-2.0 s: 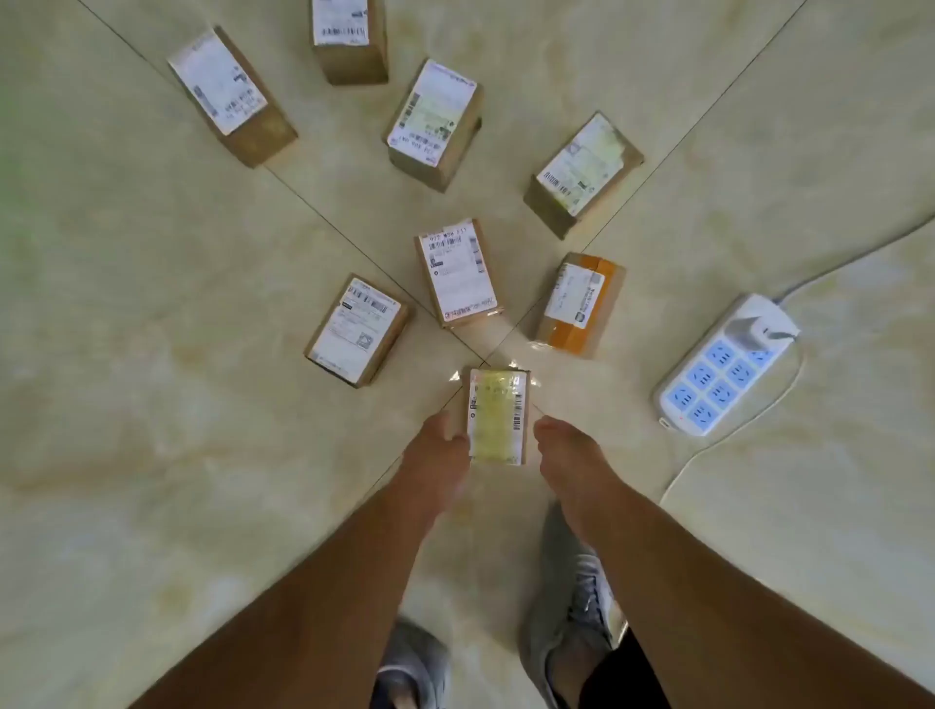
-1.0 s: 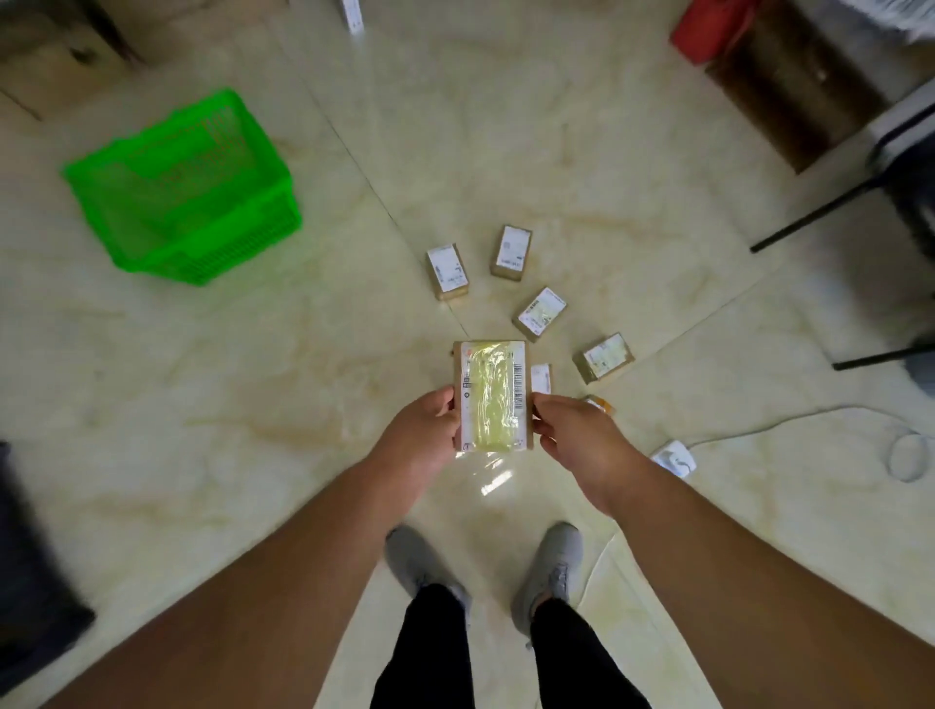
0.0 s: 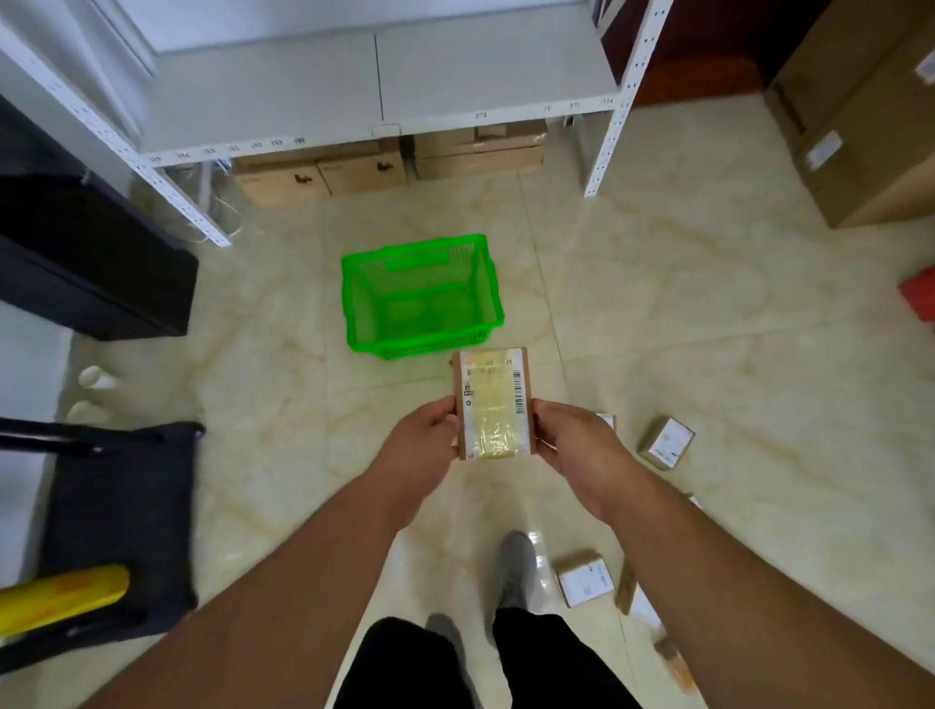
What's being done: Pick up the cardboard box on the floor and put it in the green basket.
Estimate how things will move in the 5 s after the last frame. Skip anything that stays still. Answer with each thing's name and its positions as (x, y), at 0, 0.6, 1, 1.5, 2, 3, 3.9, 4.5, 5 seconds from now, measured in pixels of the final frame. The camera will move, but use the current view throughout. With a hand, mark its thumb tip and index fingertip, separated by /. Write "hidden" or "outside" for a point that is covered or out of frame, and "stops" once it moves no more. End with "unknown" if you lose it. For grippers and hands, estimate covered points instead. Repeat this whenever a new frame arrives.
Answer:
cardboard box with yellow-taped label: (492, 402) (420, 271) (405, 228) (409, 265) (397, 309) stops
left hand: (452, 418)/(488, 405) (383, 271)/(396, 249) (379, 225)/(392, 192) (402, 264)/(406, 252) (403, 310)/(402, 304) (418, 291)/(420, 290) (543, 373)/(539, 375) (589, 430)/(581, 424) (595, 437)/(599, 437)
right hand: (538, 412)/(507, 412) (448, 247)/(421, 259) (422, 197)/(404, 213) (416, 240)/(414, 251) (396, 290)/(403, 294) (448, 272)/(444, 279) (595, 430)/(581, 439) (629, 450)/(628, 452) (618, 441)/(610, 447)

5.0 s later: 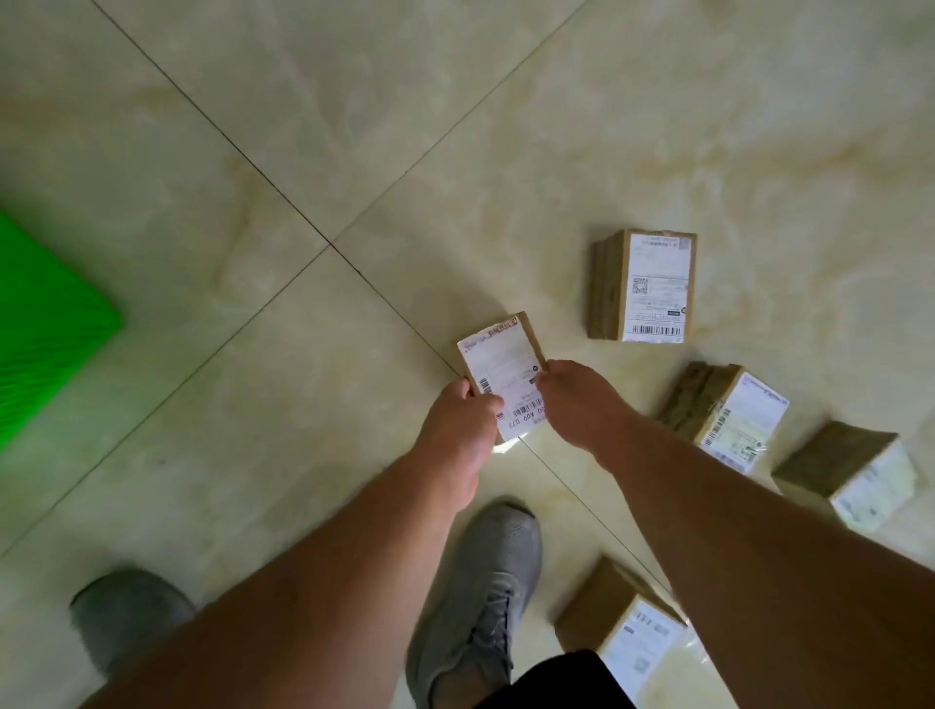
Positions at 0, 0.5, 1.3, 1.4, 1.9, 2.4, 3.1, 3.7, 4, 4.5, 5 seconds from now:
cardboard box with white label: (504, 376) (325, 471) hidden hidden outside outside outside stops
left hand: (498, 409)/(505, 394) (183, 581)/(257, 491) unknown
right hand: (549, 371)/(539, 390) (352, 494)/(322, 529) unknown

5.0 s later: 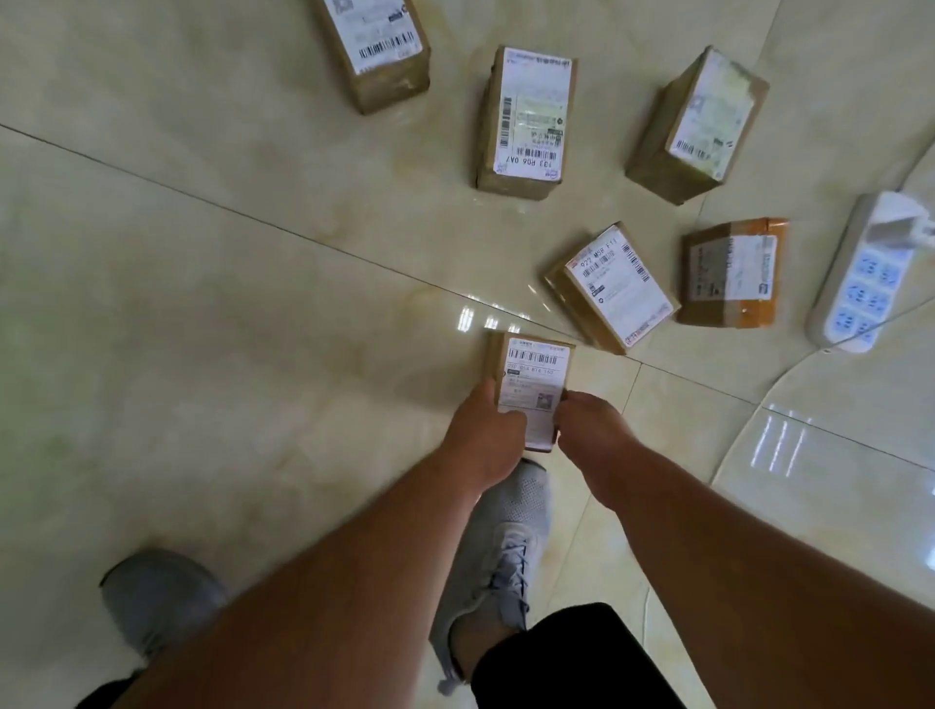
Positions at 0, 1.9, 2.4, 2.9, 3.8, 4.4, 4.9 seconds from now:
cardboard box with white QR label: (530, 390) outside outside outside outside stops
left hand: (511, 425)/(524, 389) outside unknown
right hand: (562, 419)/(534, 408) outside unknown

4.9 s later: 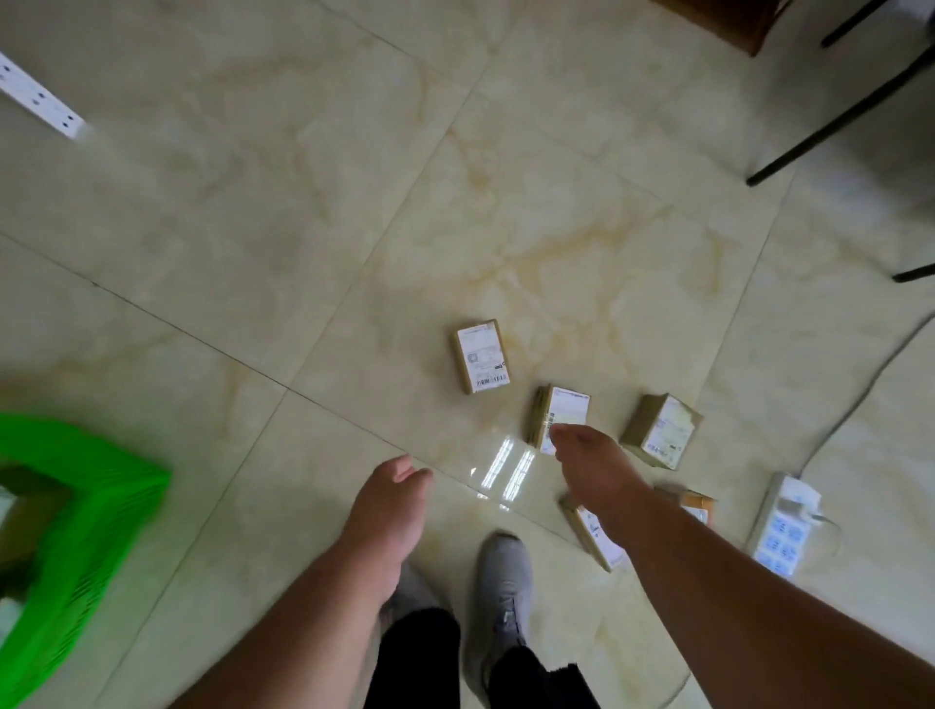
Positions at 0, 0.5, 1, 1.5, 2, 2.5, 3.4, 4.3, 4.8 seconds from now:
cardboard box with white QR and barcode label: (481, 357) (481, 357) (454, 374) (222, 513) outside outside (36, 533) (37, 566) (37, 566)
left hand: (432, 476)/(414, 464) (468, 378)/(453, 371) (450, 385)/(455, 374) (219, 568)/(221, 518) outside outside (9, 547)/(19, 536) outside outside
right hand: (552, 429)/(545, 433) (508, 365)/(504, 378) (479, 363)/(473, 381) (212, 484)/(222, 509) outside outside (25, 536)/(22, 548) outside (74, 574)/(96, 610)

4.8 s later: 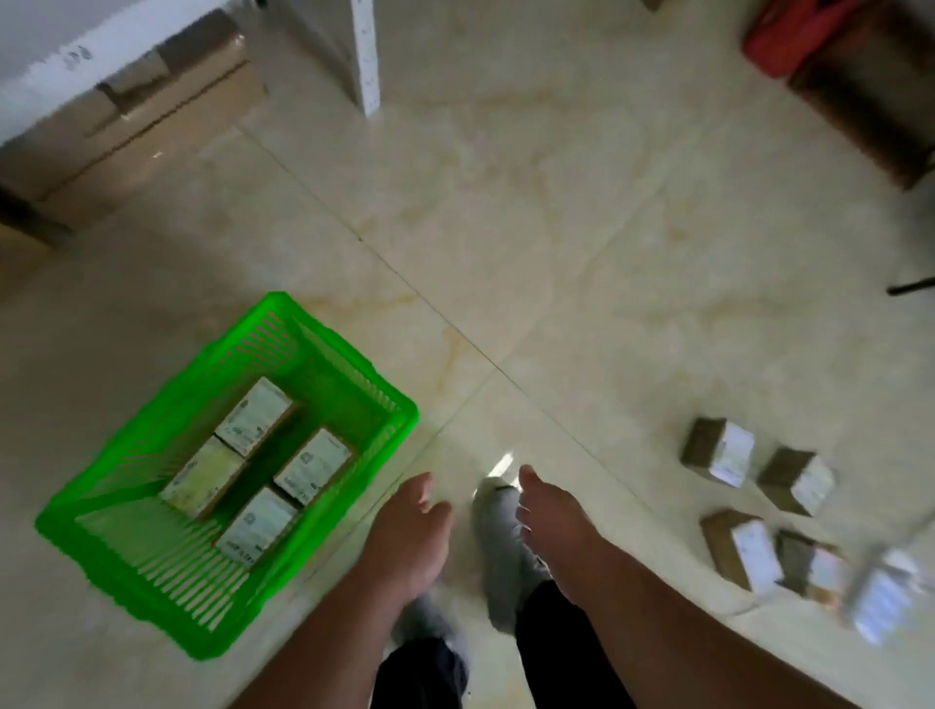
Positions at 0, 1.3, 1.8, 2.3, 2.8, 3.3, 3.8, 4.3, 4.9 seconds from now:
cardboard box with red-marked white label: (742, 550) (742, 550) (742, 550) (747, 553) (724, 531) (556, 524) (383, 463) (318, 406) (296, 377)
left hand: (441, 503)/(428, 470) (793, 545)/(765, 526) (780, 560)/(749, 545) (776, 578)/(770, 566) (746, 568)/(758, 540) (566, 587)/(572, 529) (380, 522)/(365, 469) (309, 431)/(304, 401) (290, 399)/(291, 378)
right hand: (521, 467)/(505, 501) (856, 574)/(823, 592) (808, 556)/(796, 551) (786, 559)/(767, 555) (771, 532)/(750, 533) (606, 521)/(561, 528) (407, 447)/(379, 455) (327, 394)/(309, 395) (296, 377)/(303, 372)

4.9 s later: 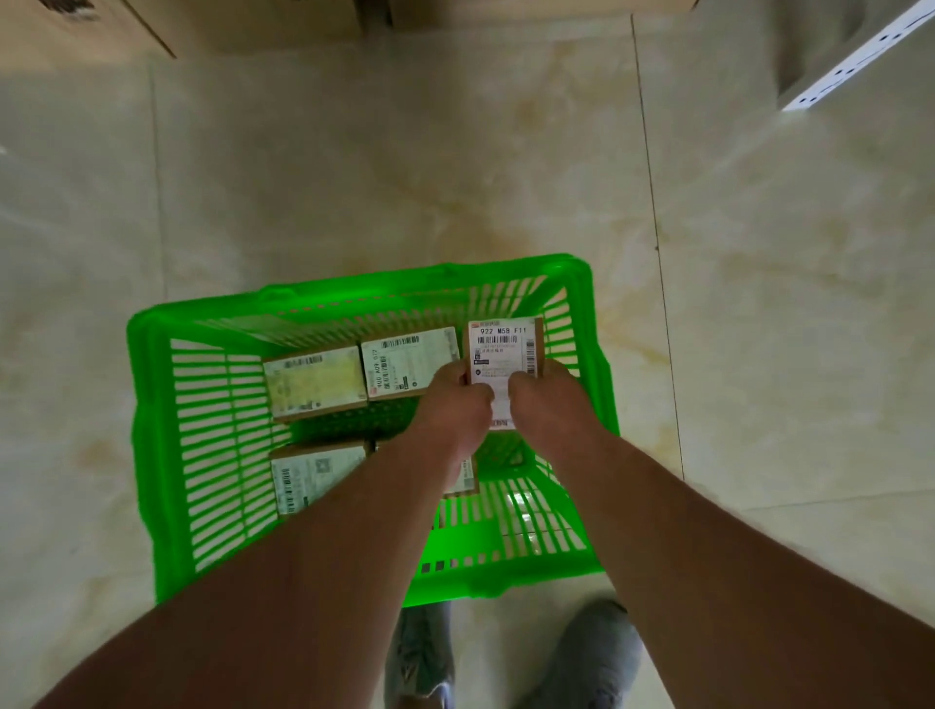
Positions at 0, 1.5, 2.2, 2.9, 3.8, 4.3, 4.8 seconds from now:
left hand: (487, 400)/(501, 369) outside outside outside outside outside outside
right hand: (515, 380)/(517, 372) outside outside outside outside outside outside

